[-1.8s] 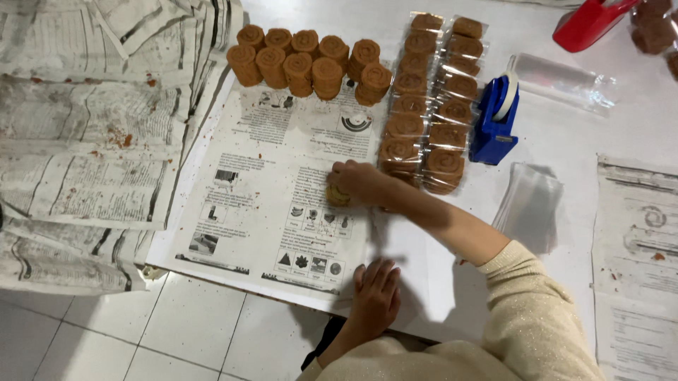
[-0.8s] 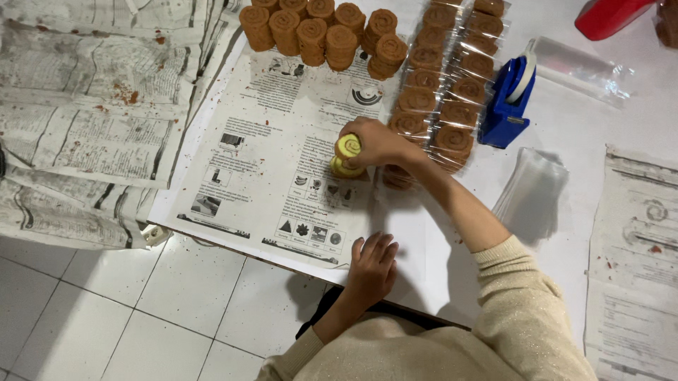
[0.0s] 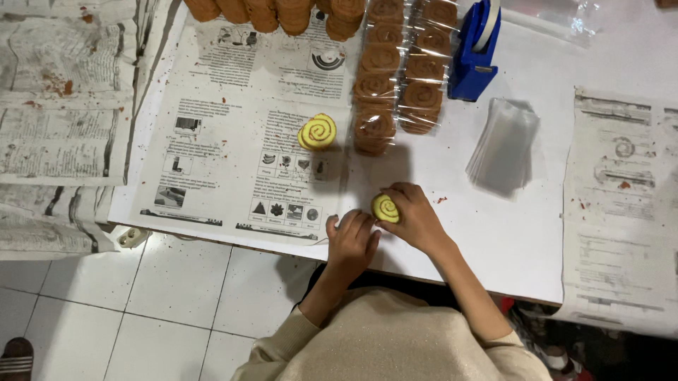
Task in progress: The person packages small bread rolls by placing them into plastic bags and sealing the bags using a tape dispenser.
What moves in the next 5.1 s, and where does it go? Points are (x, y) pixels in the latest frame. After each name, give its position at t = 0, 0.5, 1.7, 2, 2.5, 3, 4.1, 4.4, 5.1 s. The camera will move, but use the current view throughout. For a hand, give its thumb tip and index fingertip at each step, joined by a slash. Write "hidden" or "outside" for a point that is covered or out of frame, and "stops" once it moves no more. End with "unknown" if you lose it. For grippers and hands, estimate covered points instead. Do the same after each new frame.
yellow spiral cake slice: (387, 207) (394, 207) (397, 205) (400, 203) (408, 202) stops
clear plastic wrapper: hidden hidden (394, 209) (400, 204) (407, 202) (412, 196) (410, 201) (412, 202) (414, 198)
left hand: (380, 232)/(375, 218) (384, 244)/(376, 229) (386, 206)/(384, 205) (390, 204)/(388, 200) (394, 197)/(393, 193) (404, 170)/(406, 168) (395, 222)/(404, 206) (400, 209)/(403, 207) (410, 227)/(409, 205)
right hand: (380, 225)/(383, 193) (386, 217)/(399, 190) (413, 214)/(427, 198) (393, 232)/(398, 217) (386, 231)/(402, 208) (385, 230)/(408, 205) (397, 230)/(406, 211) (453, 174)/(452, 166) (479, 54)/(485, 59)

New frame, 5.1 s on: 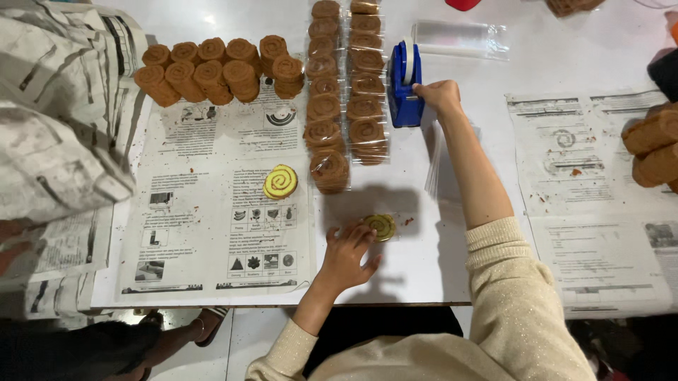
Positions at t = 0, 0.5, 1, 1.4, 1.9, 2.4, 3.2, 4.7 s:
yellow spiral cake slice: (377, 226) (379, 227) (378, 227) (380, 226) (379, 226) (380, 226) (381, 226) (386, 194)
clear plastic wrapper: (379, 226) (381, 227) (380, 227) (382, 226) (381, 226) (381, 226) (380, 227) (386, 194)
left hand: (380, 255)/(376, 234) (381, 256)/(376, 234) (376, 251)/(378, 233) (372, 251)/(379, 235) (373, 245)/(376, 241) (372, 247)/(379, 245) (375, 251)/(378, 247) (363, 239)/(355, 216)
right hand: (413, 87)/(420, 90) (412, 93)/(423, 95) (417, 103)/(421, 107) (400, 161)/(404, 156) (382, 230)/(385, 233) (383, 229)/(388, 230) (384, 223)/(397, 211) (392, 192)/(402, 175)

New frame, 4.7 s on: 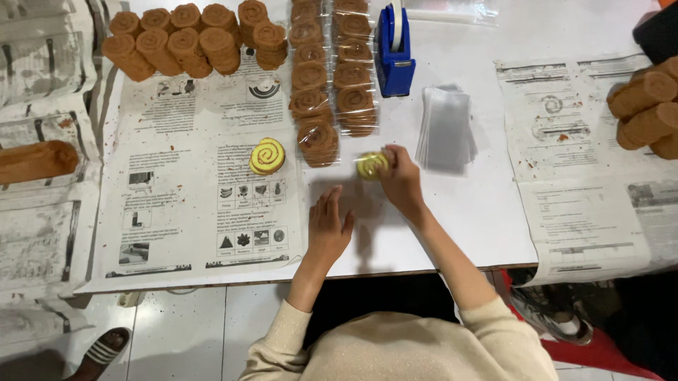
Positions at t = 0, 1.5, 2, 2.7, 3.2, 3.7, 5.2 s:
yellow spiral cake slice: (267, 156) (267, 156) (267, 156) (266, 163) (266, 164) (272, 160) (360, 215)
clear plastic wrapper: hidden (444, 184) (365, 206) (327, 204) stops
left hand: (350, 211)/(341, 188) (359, 217)/(359, 198) (352, 246)/(352, 239) (350, 246)/(346, 240) (349, 247)/(345, 240) (350, 247)/(346, 240) (364, 253)/(358, 242)
right hand: (379, 164)/(388, 146) (442, 161)/(441, 154) (366, 212)/(377, 194) (264, 159)/(257, 154) (270, 163)/(261, 154) (277, 179)/(262, 151) (369, 246)/(376, 224)

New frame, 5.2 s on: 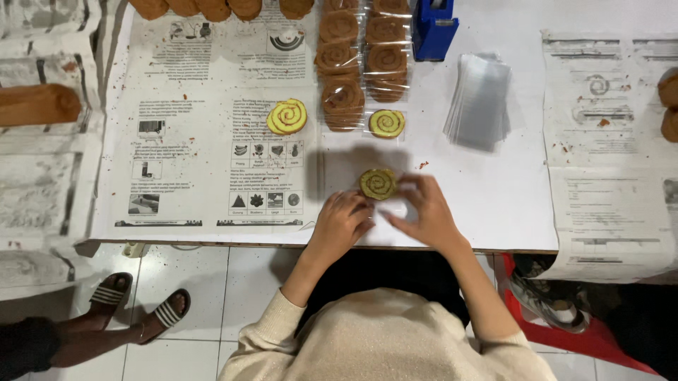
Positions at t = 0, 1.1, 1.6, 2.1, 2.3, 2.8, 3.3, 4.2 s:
yellow spiral cake slice: (377, 183) (377, 179) (382, 181) (383, 179) (392, 178) (402, 169) (405, 161) (403, 166)
clear plastic wrapper: (376, 187) (375, 172) (383, 181) (384, 179) (393, 178) (405, 168) (409, 160) (406, 167)
left hand: (376, 223)/(371, 212) (359, 157)/(366, 139) (371, 176)/(372, 171) (372, 197)/(376, 183) (377, 194)/(382, 181) (394, 188)/(394, 173) (394, 186)/(392, 175) (392, 185)/(390, 179)
right hand: (384, 216)/(393, 194) (374, 212)/(373, 190) (371, 212)/(373, 191) (376, 206)/(378, 195) (394, 198)/(382, 185) (459, 54)/(470, 53) (442, 7)/(446, 13) (438, 66)/(443, 69)

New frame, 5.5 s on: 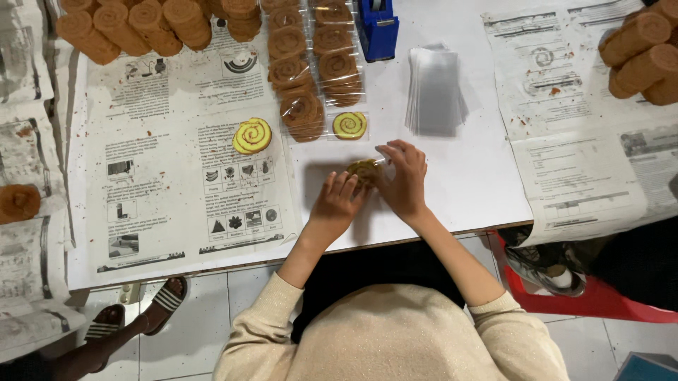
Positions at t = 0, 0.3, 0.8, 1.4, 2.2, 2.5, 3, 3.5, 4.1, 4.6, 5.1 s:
yellow spiral cake slice: (364, 170) (365, 164) (348, 117) stops
yellow spiral cake slice: (253, 134) (253, 134) (253, 134) (253, 134) (253, 134) (253, 134) (253, 134) (253, 134) (255, 142) (274, 145) (350, 187)
clear plastic wrapper: (368, 168) (365, 163) (348, 117) stops
clear plastic wrapper: hidden hidden hidden (444, 83) (445, 83) (405, 114) (380, 138) hidden hidden hidden (343, 201)
left hand: (360, 197)/(366, 190) (359, 193)/(362, 188) (349, 156)/(352, 139) (391, 148)/(394, 129) (411, 159)/(418, 135) (411, 145)/(414, 127) (370, 169)/(377, 155) (337, 218)/(331, 203) (332, 225)/(332, 213) (355, 251)/(340, 221) (360, 248)/(346, 222)
right hand: (374, 169)/(378, 149) (370, 169)/(373, 156) (358, 112)/(371, 98) (450, 102)/(459, 106) (466, 94)/(467, 91) (413, 107)/(417, 105) (384, 139)/(386, 129) (336, 144)/(336, 121) (265, 142)/(250, 132) (285, 168)/(259, 131) (353, 209)/(343, 177)

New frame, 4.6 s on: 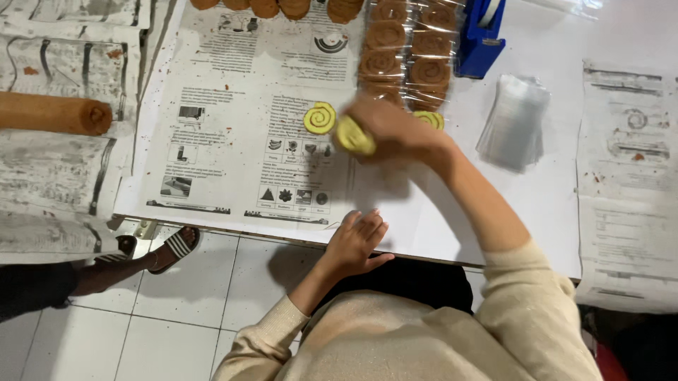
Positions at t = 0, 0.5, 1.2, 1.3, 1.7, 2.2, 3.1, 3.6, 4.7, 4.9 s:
yellow spiral cake slice: (355, 135) (408, 195) (409, 214) (409, 214) (410, 212) (409, 206) (416, 197) (422, 191) (428, 172) (428, 170)
clear plastic wrapper: hidden (416, 211) (416, 211) (416, 211) (420, 211) (415, 195) (429, 196) (441, 191) (451, 166) (450, 164)
left hand: (396, 259)/(387, 225) (402, 258)/(395, 228) (404, 240)/(398, 234) (403, 218)/(399, 217) (396, 206)/(397, 199) (391, 180)/(390, 177) (407, 198)/(410, 194) (412, 206)/(417, 193) (431, 196)/(424, 176) (428, 193)/(424, 175)
right hand: (357, 161)/(343, 117) (405, 218)/(403, 184) (451, 225)/(459, 211) (446, 234)/(452, 221) (396, 242)/(400, 220) (383, 247)/(393, 210) (397, 228)/(408, 204) (440, 191)/(447, 172) (487, 41)/(500, 43) (486, 54)/(486, 60)

